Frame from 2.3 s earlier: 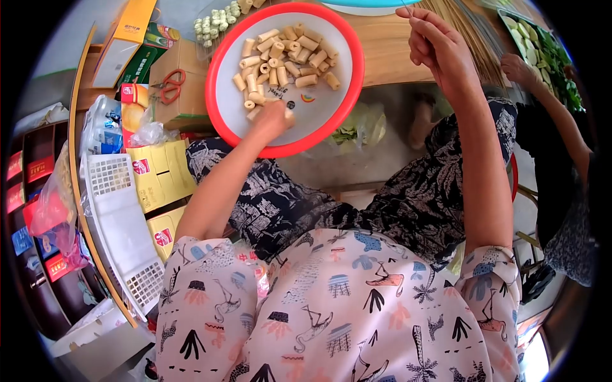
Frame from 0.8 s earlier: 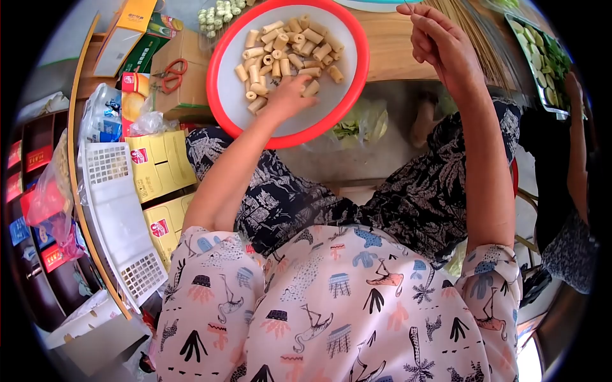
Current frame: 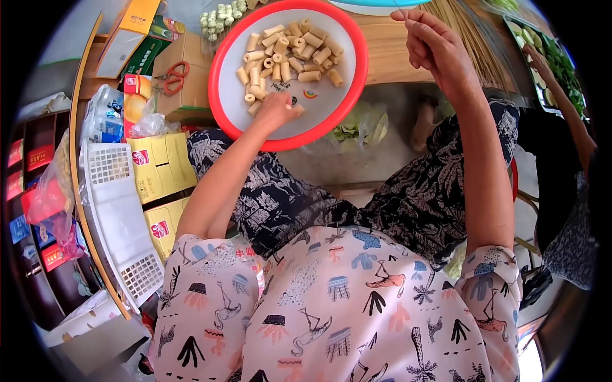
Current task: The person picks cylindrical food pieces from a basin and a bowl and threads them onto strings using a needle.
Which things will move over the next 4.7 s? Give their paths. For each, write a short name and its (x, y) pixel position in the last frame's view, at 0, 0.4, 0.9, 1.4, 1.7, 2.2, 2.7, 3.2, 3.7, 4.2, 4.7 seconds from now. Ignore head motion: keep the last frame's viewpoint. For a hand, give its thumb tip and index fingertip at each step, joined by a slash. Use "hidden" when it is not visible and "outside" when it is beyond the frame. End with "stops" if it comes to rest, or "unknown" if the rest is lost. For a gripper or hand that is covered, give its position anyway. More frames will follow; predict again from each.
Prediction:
metal skewer with a food roll: (397, 6) (396, 3) outside outside outside outside outside outside outside outside outside
handful of beige food rolls: hidden (307, 90) (306, 67) outside outside outside (292, 4) hidden hidden hidden hidden
left hand: (297, 117)/(291, 107) (322, 103)/(318, 88) (300, 57)/(310, 58) outside outside outside outside (320, 67)/(324, 63) (320, 69)/(328, 52) (311, 66)/(316, 62) (320, 70)/(319, 61)
right hand: (411, 21)/(394, 17) (412, 21)/(395, 17) (416, 20)/(400, 16) (434, 14)/(420, 11) (447, 15)/(432, 9) (454, 14)/(438, 8) (441, 18)/(426, 13) (416, 18)/(401, 15) (413, 18)/(399, 14) (409, 17)/(395, 14) (410, 21)/(394, 17)

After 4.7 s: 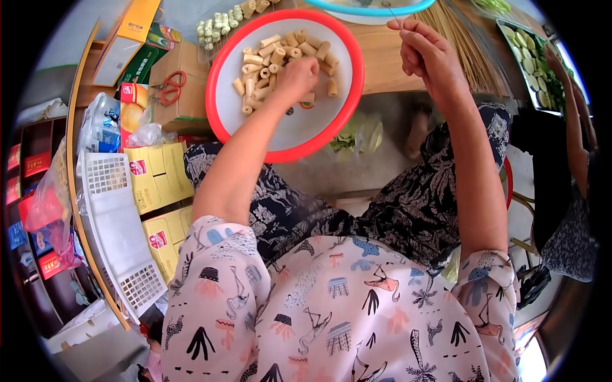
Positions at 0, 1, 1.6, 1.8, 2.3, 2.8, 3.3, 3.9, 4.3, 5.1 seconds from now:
metal skewer with a food roll: (391, 11) (383, 15) (382, 19) (386, 22) (389, 24) (385, 22) (388, 22) (385, 20) (388, 3) outside
handful of beige food rolls: hidden hidden hidden hidden hidden hidden hidden (306, 113) (296, 76) outside
left hand: (315, 81)/(314, 71) (268, 122)/(270, 100) (279, 113)/(276, 107) (275, 123)/(275, 113) (310, 128)/(307, 109) (325, 110)/(326, 103) (302, 113)/(300, 105) (311, 119)/(316, 104) (295, 69)/(306, 63) outside
right hand: (404, 33)/(389, 29) (398, 34)/(381, 30) (395, 33)/(379, 29) (398, 34)/(384, 30) (400, 35)/(389, 32) (396, 36)/(381, 33) (399, 36)/(384, 33) (396, 37)/(381, 33) (406, 36)/(391, 32) (450, 27)/(435, 19)

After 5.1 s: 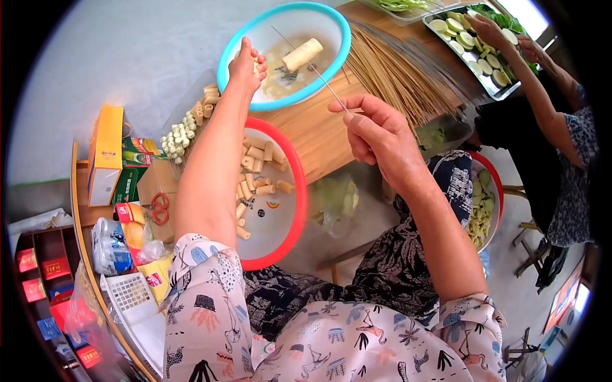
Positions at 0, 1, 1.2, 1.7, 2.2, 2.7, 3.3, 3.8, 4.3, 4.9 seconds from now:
metal skewer with a food roll: (314, 69) (318, 60) (322, 80) (295, 103) (305, 106) (299, 121) (300, 126) (298, 137) (296, 138) hidden
handful of beige food rolls: (255, 67) (263, 65) (259, 79) (240, 180) hidden hidden hidden hidden hidden hidden
left hand: (246, 38)/(254, 53) (255, 38)/(264, 50) (247, 54)/(257, 69) (246, 177)/(247, 171) (271, 162)/(270, 154) (256, 206)/(253, 204) (278, 204)/(276, 200) (262, 223)/(262, 217) (238, 218)/(235, 211) (246, 210)/(244, 210)
right hand: (350, 115)/(333, 111) (352, 111)/(337, 107) (346, 115)/(330, 112) (324, 132)/(310, 129) (325, 130)/(312, 128) (316, 138)/(303, 132) (315, 139)/(300, 135) (315, 145)/(304, 145) (312, 146)/(301, 146) (309, 147)/(298, 147)

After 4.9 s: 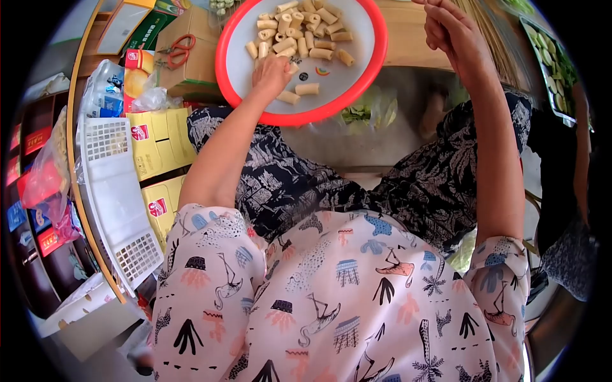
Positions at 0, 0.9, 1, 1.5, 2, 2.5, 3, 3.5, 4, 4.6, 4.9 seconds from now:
handful of beige food rolls: hidden hidden hidden (311, 84) (316, 90) outside outside outside (325, 4) hidden hidden
left hand: (287, 70)/(283, 70) (315, 95)/(312, 82) (320, 98)/(317, 87) (311, 75)/(311, 71) (315, 97)/(325, 88) outside outside outside outside (318, 29)/(321, 18) (320, 35)/(317, 27)
right hand: (432, 4)/(419, 1) (432, 7)/(419, 2) (432, 5)/(419, 1) (435, 6)/(421, 1) (436, 7)/(422, 2) (460, 1)/outside (486, 6)/outside unknown

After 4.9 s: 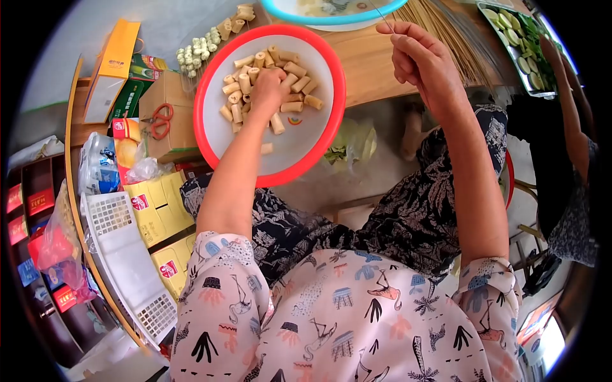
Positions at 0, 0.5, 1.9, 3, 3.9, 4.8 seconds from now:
metal skewer with a food roll: (379, 11) hidden (383, 21) outside (423, 3) (365, 12)
handful of beige food rolls: hidden (295, 136) (274, 122) outside outside hidden
left hand: (286, 87)/(282, 78) (295, 145)/(294, 127) (277, 125)/(282, 113) outside outside (256, 104)/(254, 96)
right hand: (398, 38)/(380, 32) (393, 40)/(377, 37) (395, 41)/(378, 37) (443, 33)/(426, 25) (437, 34)/(418, 28) (387, 40)/(370, 34)

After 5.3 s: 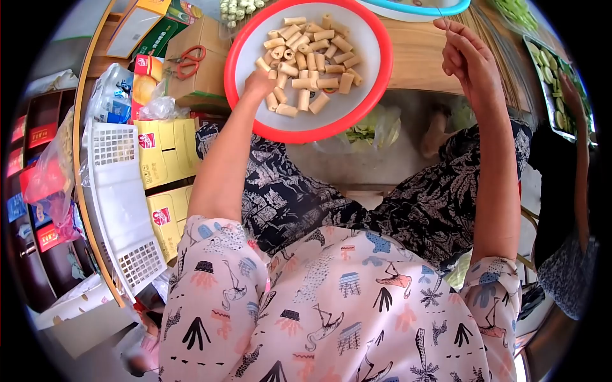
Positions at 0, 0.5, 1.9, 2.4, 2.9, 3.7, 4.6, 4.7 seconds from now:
metal skewer with a food roll: (438, 10) (438, 13) outside outside outside (477, 19) (434, 14) (433, 14)
handful of beige food rolls: hidden (273, 74) (276, 4) outside outside outside hidden hidden
left hand: (281, 81)/(273, 73) (275, 83)/(269, 65) outside outside outside outside (274, 74)/(279, 58) (277, 84)/(281, 65)
right hand: (450, 31)/(434, 22) (448, 33)/(432, 23) (460, 31)/(445, 27) (485, 39)/(471, 30) (492, 41)/(479, 31) (485, 38)/(470, 26) (445, 35)/(430, 26) (445, 34)/(429, 25)

